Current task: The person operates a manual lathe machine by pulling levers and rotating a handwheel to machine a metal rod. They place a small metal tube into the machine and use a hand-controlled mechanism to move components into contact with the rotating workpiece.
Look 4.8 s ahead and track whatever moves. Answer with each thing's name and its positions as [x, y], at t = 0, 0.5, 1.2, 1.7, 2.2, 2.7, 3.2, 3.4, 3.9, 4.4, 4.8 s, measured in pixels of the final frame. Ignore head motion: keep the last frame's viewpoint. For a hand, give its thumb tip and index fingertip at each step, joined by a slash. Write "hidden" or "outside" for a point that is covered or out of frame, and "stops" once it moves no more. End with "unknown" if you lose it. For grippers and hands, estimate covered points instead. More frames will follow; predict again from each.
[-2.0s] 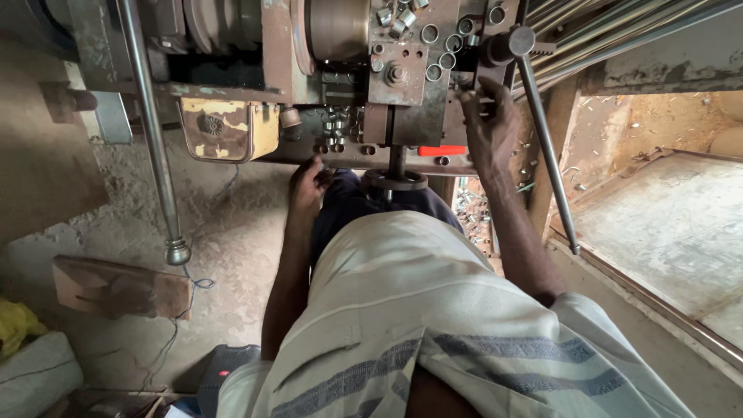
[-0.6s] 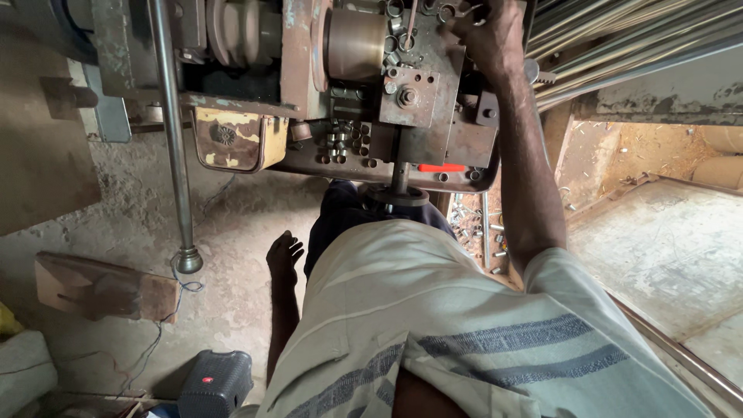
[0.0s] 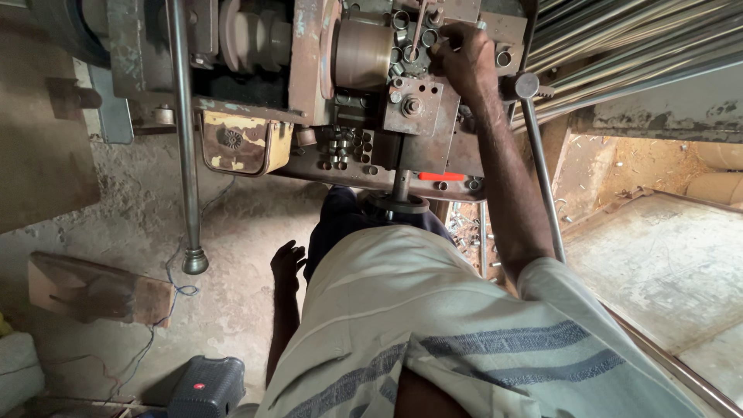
long steel lever with ball knob: [186, 125] [186, 125] [186, 125] [186, 125] [186, 125] [186, 125] [186, 125] [186, 125] [186, 125] [309, 46] [179, 71]
dark steel lever with round hub: [542, 174] [542, 174] [542, 174] [517, 181] [504, 183] hidden hidden hidden [546, 272] [551, 248] [563, 171]
left hand: [306, 236]/[297, 226] [291, 227]/[293, 225] [334, 165]/[332, 146] [319, 162]/[316, 155] [316, 255]/[314, 251] outside outside [714, 292]/[714, 302] [361, 144]/[365, 133] [264, 171]/[237, 139] [124, 218]/[114, 191]
right hand: [440, 43]/[444, 29] [433, 39]/[431, 28] [483, 96]/[484, 83] [490, 183]/[508, 189] [447, 191]/[460, 195] [435, 193]/[449, 195] [452, 245]/[471, 250] [468, 238]/[488, 245] [512, 270]/[519, 283] [541, 239]/[543, 249] [565, 175]/[563, 174]

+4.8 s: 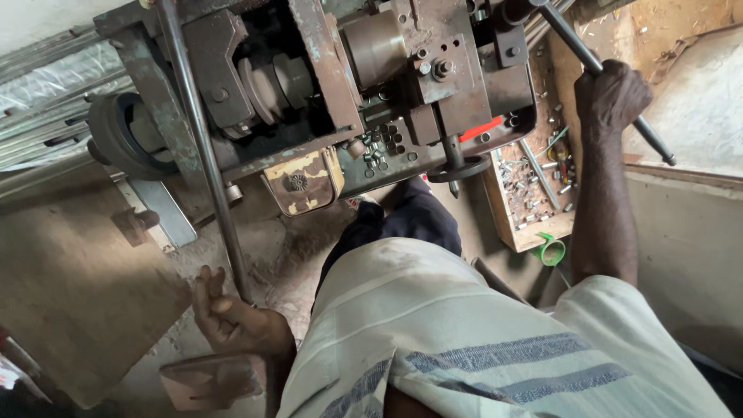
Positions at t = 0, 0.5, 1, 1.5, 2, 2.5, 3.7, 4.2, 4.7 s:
long steel lever with ball knob: [209, 163] [205, 177] [193, 183] [226, 182] [252, 183] [187, 184] [245, 183] [215, 183] [198, 182]
dark steel lever with round hub: [601, 74] [612, 70] [616, 73] [623, 77] [628, 69] [628, 66] [627, 72] [632, 73] [637, 75]
left hand: [218, 295]/[201, 276] [164, 335]/[175, 303] [164, 327]/[146, 315] [210, 298]/[197, 292] [249, 289]/[243, 277] [145, 318]/[144, 303] [226, 301]/[235, 288] [184, 312]/[188, 302] [150, 309]/[158, 285]
right hand: [604, 73]/[602, 74] [608, 61]/[607, 65] [608, 62]/[613, 76] [612, 66]/[617, 77] [614, 64]/[621, 72] [613, 58]/[623, 71] [611, 57]/[626, 77] stops

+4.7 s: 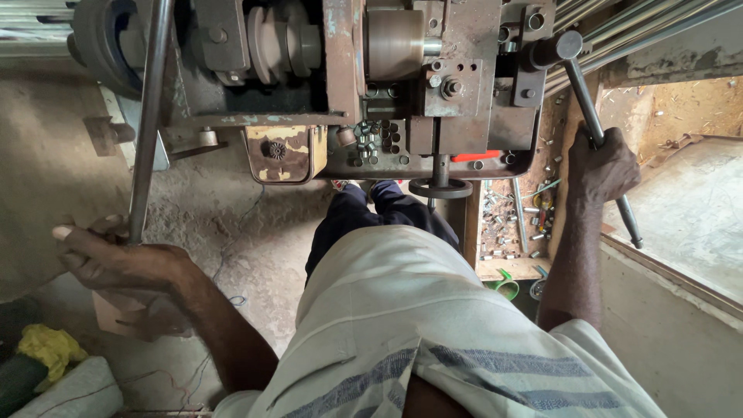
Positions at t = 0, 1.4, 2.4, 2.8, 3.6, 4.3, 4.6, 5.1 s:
long steel lever with ball knob: [149, 116] [204, 118] [197, 129] [182, 141] [161, 116] [147, 130] stops
metal handwheel: [440, 188] [440, 188] [444, 179] [451, 180] [455, 187] [449, 193] [448, 192] [448, 178]
left hand: [59, 236]/[78, 215] [121, 210]/[149, 205] [148, 249]/[158, 241] [111, 297]/[120, 269] [112, 236]/[58, 253] [48, 275]/[31, 249] [47, 272]/[35, 254] [49, 265]/[37, 250]
right hand: [586, 125]/[594, 147] [460, 220]/[461, 221] [460, 196]/[455, 192] [420, 183]/[422, 193] [400, 211]/[400, 203] [421, 210]/[422, 206] [470, 220]/[463, 229] [443, 210]/[432, 224]

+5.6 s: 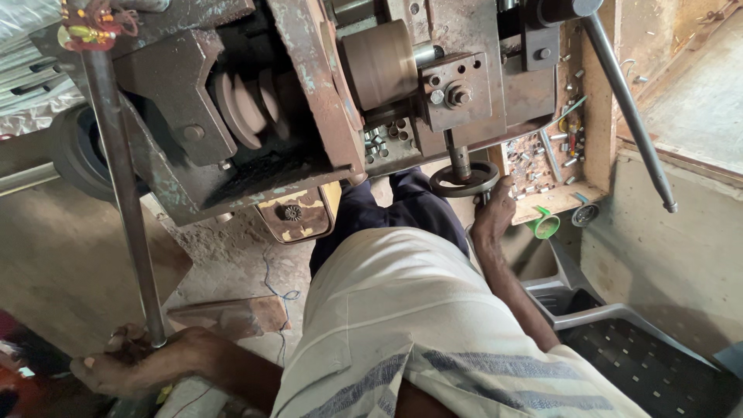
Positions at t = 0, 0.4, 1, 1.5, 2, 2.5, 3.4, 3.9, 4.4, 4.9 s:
left hand: [95, 369]/[72, 360] [99, 368]/[76, 359] [98, 366]/[75, 363] [100, 368]/[76, 362] [97, 371]/[77, 352] [163, 327]/[121, 367] [89, 373]/[79, 351] [90, 372]/[83, 347] [94, 373]/[80, 350] [99, 372]/[91, 349]
right hand: [513, 178]/[478, 192] [524, 173]/[498, 200] [524, 166]/[502, 195] [520, 161]/[497, 190] [476, 177]/[473, 184] [469, 185]/[471, 182] [500, 172]/[477, 178] [518, 167]/[499, 195] [519, 165]/[499, 193] [449, 196]/[448, 202]

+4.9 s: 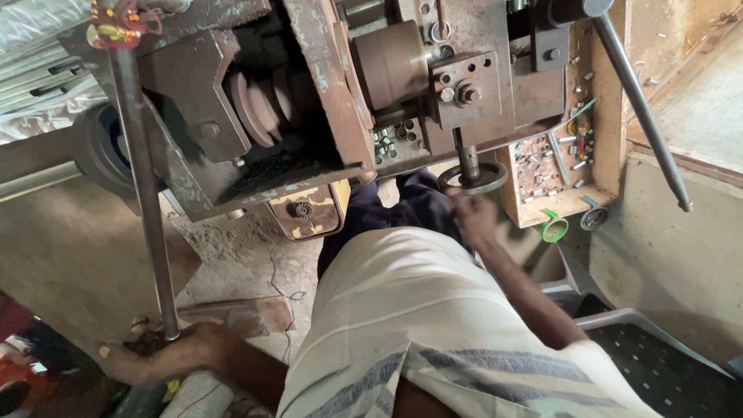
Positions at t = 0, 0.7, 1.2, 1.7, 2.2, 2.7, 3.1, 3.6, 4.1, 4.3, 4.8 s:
long steel lever with ball knob: [146, 195] [149, 189] [133, 187] [140, 189] [141, 189] [140, 189] [144, 192] [144, 181] [139, 188] stops
left hand: [109, 354]/[102, 332] [163, 316]/[127, 348] [94, 358]/[96, 331] [100, 353]/[92, 329] [103, 355]/[98, 332] [103, 355]/[98, 330] [170, 323]/[114, 348] [102, 344]/[91, 315] [145, 333]/[100, 341] [138, 342]/[93, 341] [105, 353]/[99, 328]
right hand: [455, 194]/[454, 200] [477, 187]/[477, 181] [462, 180]/[459, 177] [520, 167]/[489, 182] [529, 162]/[503, 187] [430, 189]/[431, 189] [438, 196]/[440, 200] [460, 198]/[460, 194] [489, 176]/[478, 192] [518, 169]/[484, 176] [528, 160]/[506, 186]

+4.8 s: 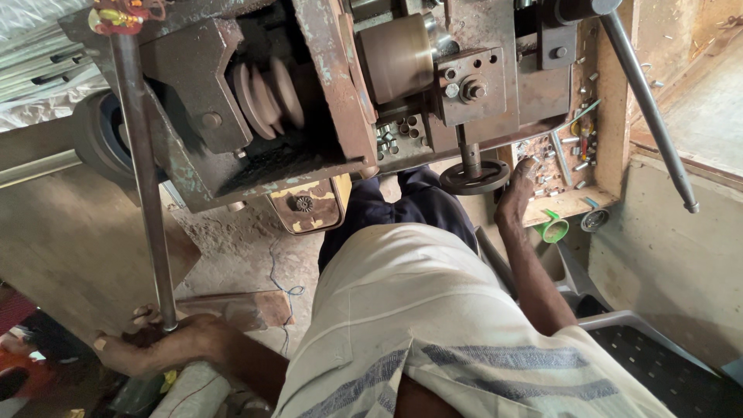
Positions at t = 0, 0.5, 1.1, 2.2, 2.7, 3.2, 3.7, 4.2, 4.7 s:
left hand: [107, 348]/[101, 323] [103, 347]/[101, 322] [162, 308]/[122, 340] [103, 348]/[94, 323] [111, 360]/[102, 330] [107, 343]/[92, 317] [162, 319]/[127, 355] [153, 342]/[103, 343] [110, 357]/[97, 328]
right hand: [532, 162]/[510, 188] [433, 187]/[436, 183] [477, 180]/[474, 167] [534, 168]/[510, 196] [534, 160]/[506, 186] [466, 174]/[463, 181] [479, 180]/[479, 177] [475, 182]/[471, 176] [526, 167]/[495, 184]

